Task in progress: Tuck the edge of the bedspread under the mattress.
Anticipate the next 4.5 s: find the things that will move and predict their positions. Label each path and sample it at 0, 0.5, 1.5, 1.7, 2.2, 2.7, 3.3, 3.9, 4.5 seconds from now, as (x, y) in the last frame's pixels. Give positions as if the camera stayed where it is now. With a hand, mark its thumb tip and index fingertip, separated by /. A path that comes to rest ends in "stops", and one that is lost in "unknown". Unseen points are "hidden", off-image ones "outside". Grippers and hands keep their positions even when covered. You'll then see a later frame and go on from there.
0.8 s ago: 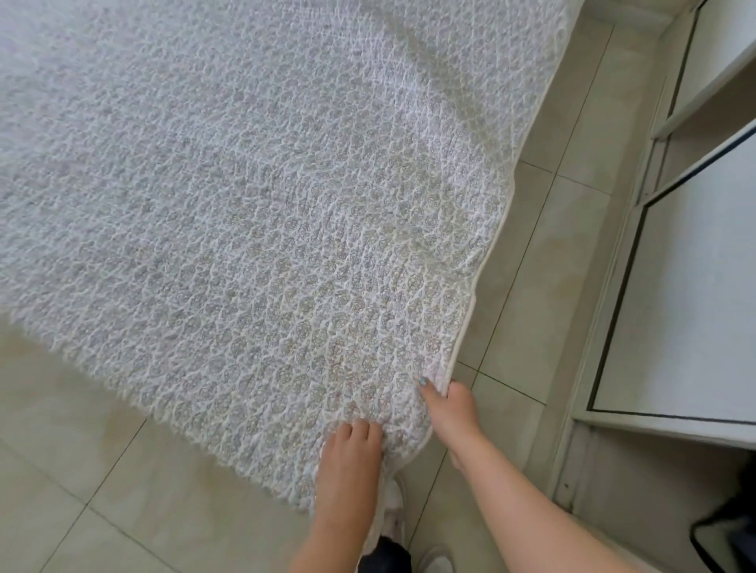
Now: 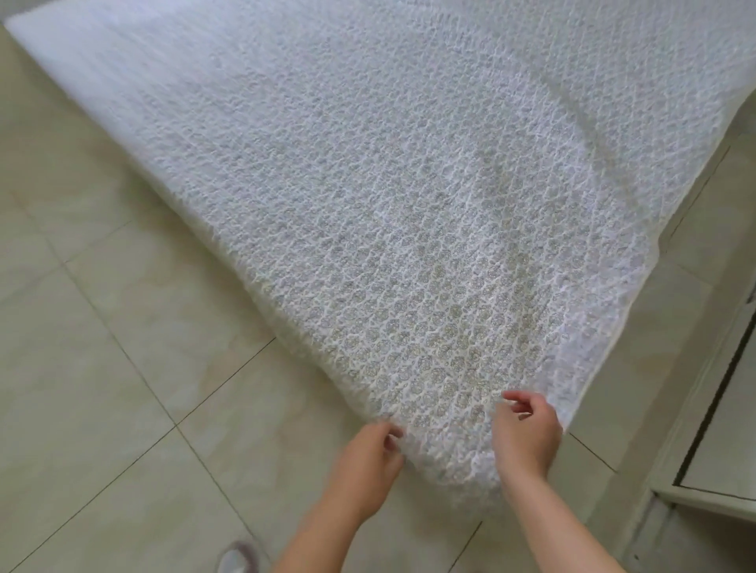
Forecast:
white quilted bedspread: (419, 195) (453, 182) (453, 182) (208, 38) (164, 8) outside (180, 33) (270, 104) (283, 111)
left hand: (403, 450)/(405, 433) (125, 405)/(140, 389) (79, 116)/(85, 124) (104, 102)/(108, 127) (88, 100)/(80, 105) (40, 70)/(22, 71) (80, 121)/(74, 128) (187, 195)/(183, 215) (177, 204)/(165, 218)
right hand: (505, 407)/(502, 393) (187, 343)/(181, 346) (119, 135)/(123, 155) (133, 132)/(122, 143) (113, 126)/(94, 123) (63, 100)/(47, 100) (89, 140)/(73, 132) (223, 241)/(221, 252) (232, 260)/(210, 262)

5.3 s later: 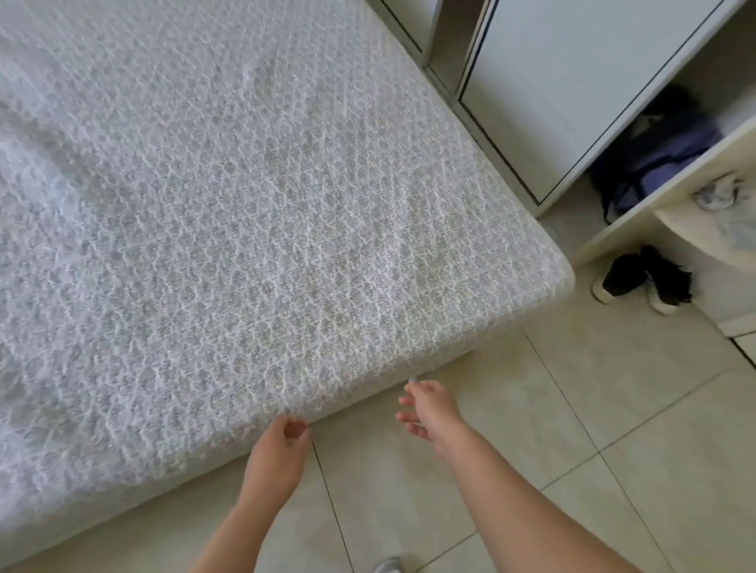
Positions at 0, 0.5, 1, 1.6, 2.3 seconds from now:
white quilted bedspread: (230, 242) (230, 242) (435, 180) (475, 197) (448, 177)
left hand: (309, 423)/(308, 424) (485, 315)/(486, 308) (563, 240)/(573, 229) (576, 239)/(571, 243) (552, 283)/(551, 261)
right hand: (412, 381)/(407, 390) (547, 327)/(542, 326) (570, 279)/(576, 278) (597, 275)/(590, 282) (589, 293)/(591, 275)

